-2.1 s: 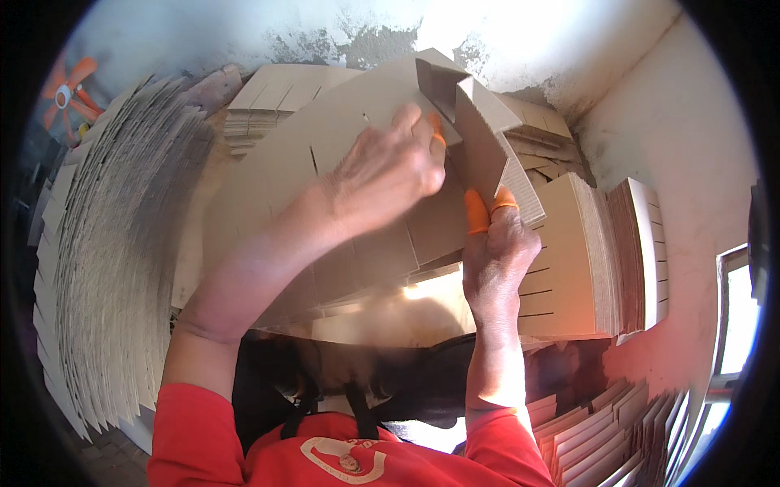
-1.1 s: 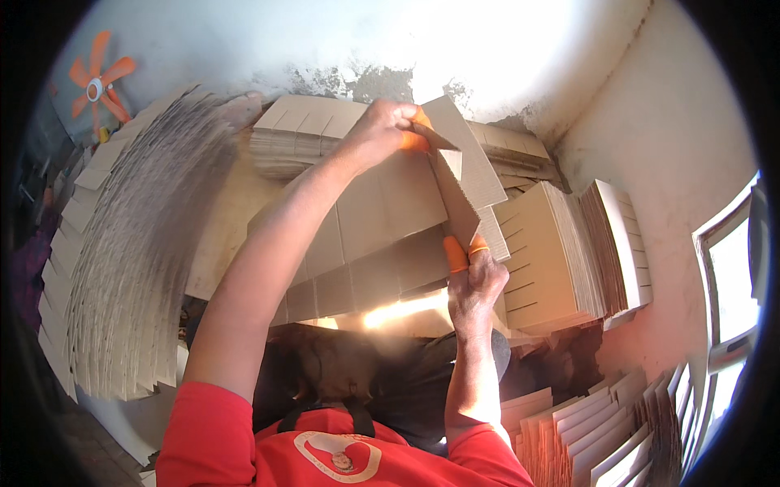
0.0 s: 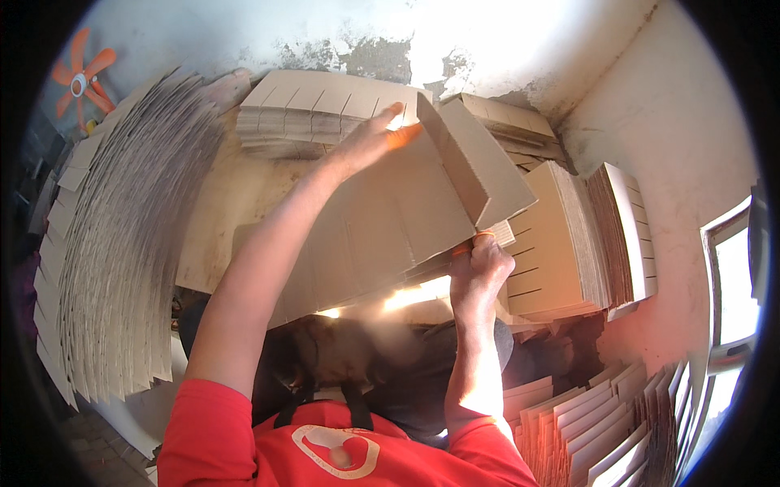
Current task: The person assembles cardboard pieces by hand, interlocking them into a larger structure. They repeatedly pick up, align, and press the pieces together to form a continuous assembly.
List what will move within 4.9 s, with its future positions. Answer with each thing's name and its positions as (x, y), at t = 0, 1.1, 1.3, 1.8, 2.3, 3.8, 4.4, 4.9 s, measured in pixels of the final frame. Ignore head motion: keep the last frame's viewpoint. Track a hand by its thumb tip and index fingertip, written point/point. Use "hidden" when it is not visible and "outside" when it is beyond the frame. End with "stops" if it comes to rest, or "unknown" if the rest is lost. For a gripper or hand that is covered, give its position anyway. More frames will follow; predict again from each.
interlocked cardboard divider grid: (384, 207) (344, 221) (354, 219) (364, 214) (363, 211) (378, 223) (349, 221) (339, 221)
slotted cardboard sheet: (542, 243) (542, 243) (542, 243) (542, 243) (542, 243) (546, 238) (529, 182) (489, 193)
left hand: (420, 132)/(394, 105) (260, 214)/(253, 153) (239, 204)/(252, 158) (237, 239)/(248, 191) (289, 253)/(292, 238) (306, 239)/(302, 220) (387, 280)/(389, 253) (397, 264)/(397, 256)
right hand: (462, 236)/(469, 250) (483, 237)/(505, 218) (473, 311)/(492, 283) (496, 283)/(500, 264) (456, 175)/(452, 162) (579, 248)/(585, 241) (603, 184)/(605, 147) (565, 190)/(564, 148)

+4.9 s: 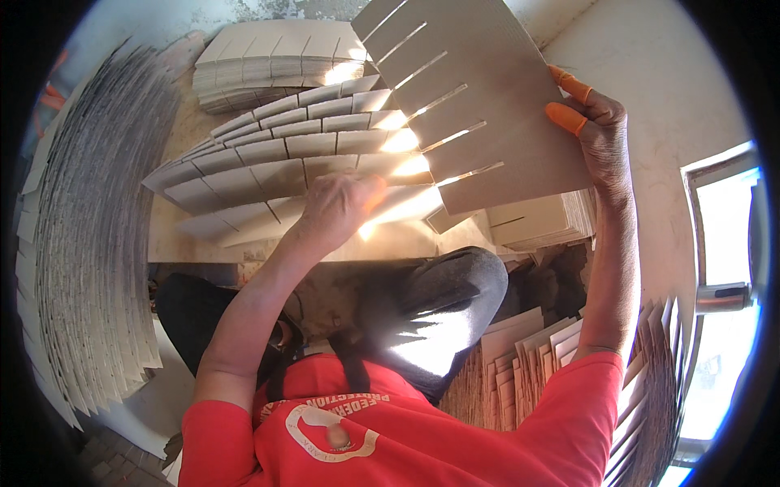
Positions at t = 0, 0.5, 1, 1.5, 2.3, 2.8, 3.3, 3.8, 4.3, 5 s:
interlocked cardboard divider grid: (311, 156) (305, 157) (301, 157) (287, 159) (307, 172) (306, 170) (302, 171) (295, 171) (298, 167) (304, 162)
slotted cardboard sheet: (475, 103) (469, 109) (461, 109) (441, 114) (436, 123) (437, 123) (424, 125) (421, 122) (408, 125) (398, 123)
left hand: (377, 195)/(375, 186) (375, 193)/(377, 184) (378, 179)/(381, 165) (364, 174)/(363, 158) (345, 121)/(344, 114) (350, 130)/(366, 122) (339, 130)/(331, 126) (308, 86)/(304, 84) (311, 89)/(305, 85) (337, 128)/(326, 110)
right hand: (549, 109)/(546, 70) (542, 115)/(540, 79) (533, 120)/(531, 84) (519, 129)/(516, 94) (513, 149)/(514, 110) (515, 163)/(524, 123) (501, 164)/(499, 123) (503, 174)/(505, 122) (473, 163)/(466, 116) (444, 157)/(439, 98)

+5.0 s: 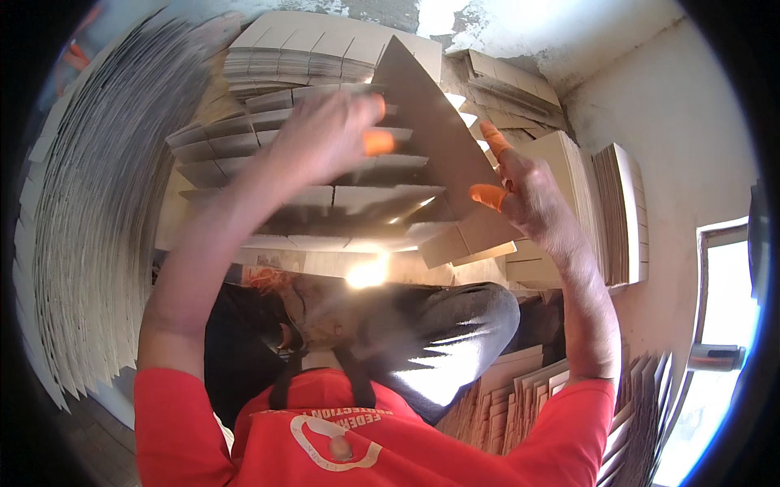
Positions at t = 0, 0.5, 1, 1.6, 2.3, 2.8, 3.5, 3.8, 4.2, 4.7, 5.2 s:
interlocked cardboard divider grid: (335, 177) (334, 175) (368, 173) (388, 183) (340, 180) (311, 184) (306, 184) (306, 182) (306, 181) (300, 180) (315, 174)
slotted cardboard sheet: (441, 152) (439, 159) (440, 171) stops
slotted cardboard sheet: (546, 183) (546, 183) (546, 183) (546, 206) (563, 144) (479, 157) (448, 151) (440, 146) (433, 144) (432, 137) (395, 129)
left hand: (375, 146)/(365, 124) (389, 236)/(395, 234) (431, 238)/(430, 204) (445, 235)/(444, 223) (357, 249)/(356, 215) (355, 236)/(361, 224) (354, 236)/(363, 226) (359, 235)/(367, 225) (361, 233)/(369, 224) (359, 239)/(370, 230) (362, 237)/(372, 230)
right hand: (482, 195)/(486, 132) (485, 226)/(477, 164) (541, 212)/(546, 188) (573, 232)/(586, 228) (620, 192)/(643, 164) (559, 192)/(579, 133) (524, 189)/(538, 130) (520, 183)/(530, 127) (508, 185)/(519, 130) (513, 191)/(523, 137) (447, 203)/(442, 131)

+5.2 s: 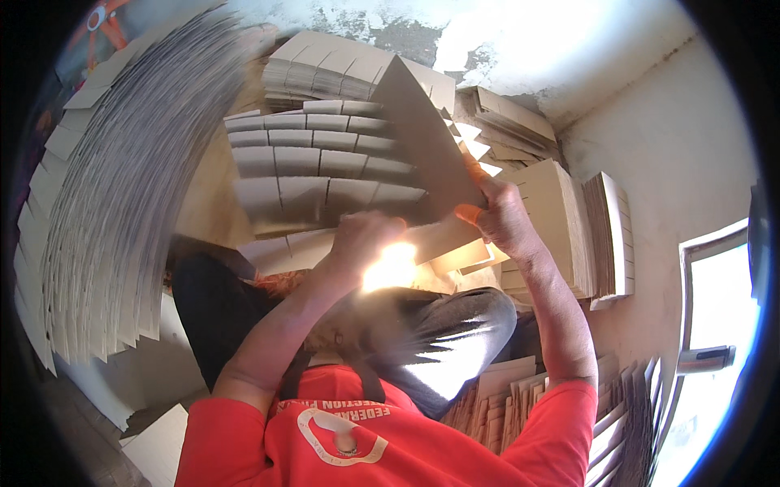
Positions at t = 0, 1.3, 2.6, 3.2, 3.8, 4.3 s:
interlocked cardboard divider grid: (353, 177) (404, 184) (329, 182) (344, 186) (356, 183) (358, 186)
slotted cardboard sheet: (427, 146) (420, 177) stops
slotted cardboard sheet: (542, 219) (560, 209) (425, 150) (393, 158) (375, 142) (365, 141)
left hand: (387, 236)/(397, 231) (346, 234)/(348, 206) (359, 235)/(359, 226) (363, 238)/(361, 224) (309, 104)/(305, 98) (308, 106)/(309, 102)
right hand: (463, 210)/(463, 152) (588, 236)/(598, 229) (494, 180)/(507, 126) (442, 208)/(448, 160) (429, 210)/(427, 147) (413, 213)/(403, 152)

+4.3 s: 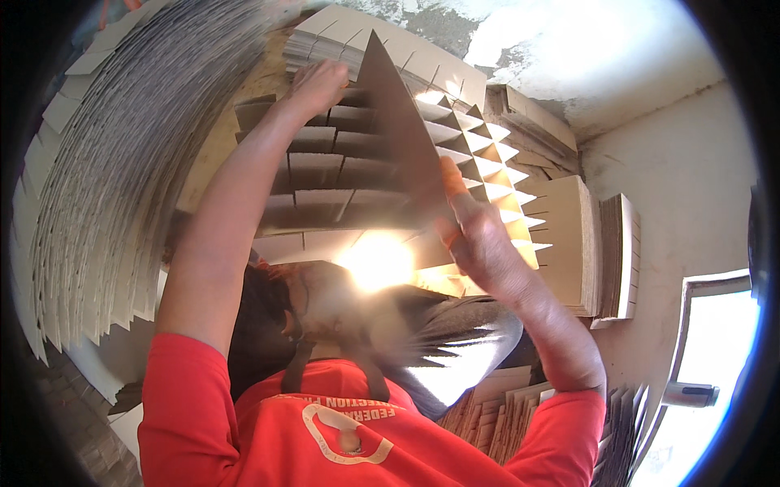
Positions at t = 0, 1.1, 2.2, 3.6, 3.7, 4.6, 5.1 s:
interlocked cardboard divider grid: (378, 177) (402, 180) (407, 197) (323, 193) (323, 193) (342, 186) (344, 180)
slotted cardboard sheet: (406, 140) (403, 169) (416, 191) hidden hidden hidden hidden
slotted cardboard sheet: (558, 243) (558, 243) (634, 180) (400, 167) (394, 158) (400, 155) (393, 156)
left hand: (333, 86)/(335, 82) (374, 254)/(387, 212) (337, 261)/(335, 219) (301, 159)/(294, 135) (290, 105)/(285, 89) (292, 99)/(294, 100) (284, 104)/(285, 97)
right hand: (441, 220)/(441, 155) (437, 235)/(429, 198) (617, 241)/(629, 233) (477, 217)/(492, 136) (478, 215)/(490, 135) (483, 232)/(497, 158) (474, 216)/(484, 132)

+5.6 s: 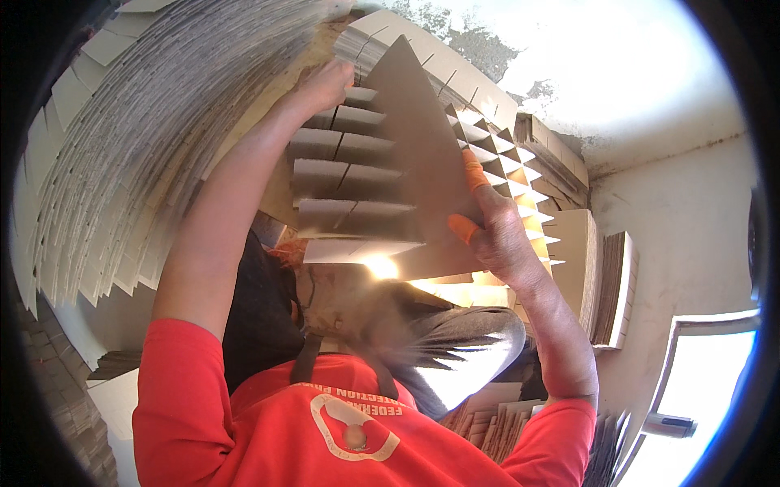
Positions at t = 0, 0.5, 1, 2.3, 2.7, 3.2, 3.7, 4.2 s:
interlocked cardboard divider grid: (396, 183) (399, 183) (418, 185) (418, 185) (362, 167) (344, 162) (342, 162) (348, 156)
slotted cardboard sheet: (424, 164) (416, 153) (402, 176) (401, 185) hidden hidden hidden hidden
slotted cardboard sheet: (570, 256) (570, 256) (570, 256) (643, 214) (512, 223) (418, 211) (388, 201) (364, 187)
left hand: (335, 96)/(337, 85) (334, 93)/(337, 82) (340, 84)/(345, 60) (253, 222)/(252, 193) (336, 257)/(341, 231) (341, 253)/(344, 246) (345, 251)/(350, 238) (355, 254)/(362, 241)
right hand: (456, 222)/(467, 152) (453, 227)/(451, 155) (447, 219)/(437, 185) (631, 269)/(640, 263) (568, 228)/(597, 162) (500, 193)/(509, 124) (476, 186)/(480, 120) (466, 197)/(467, 138)

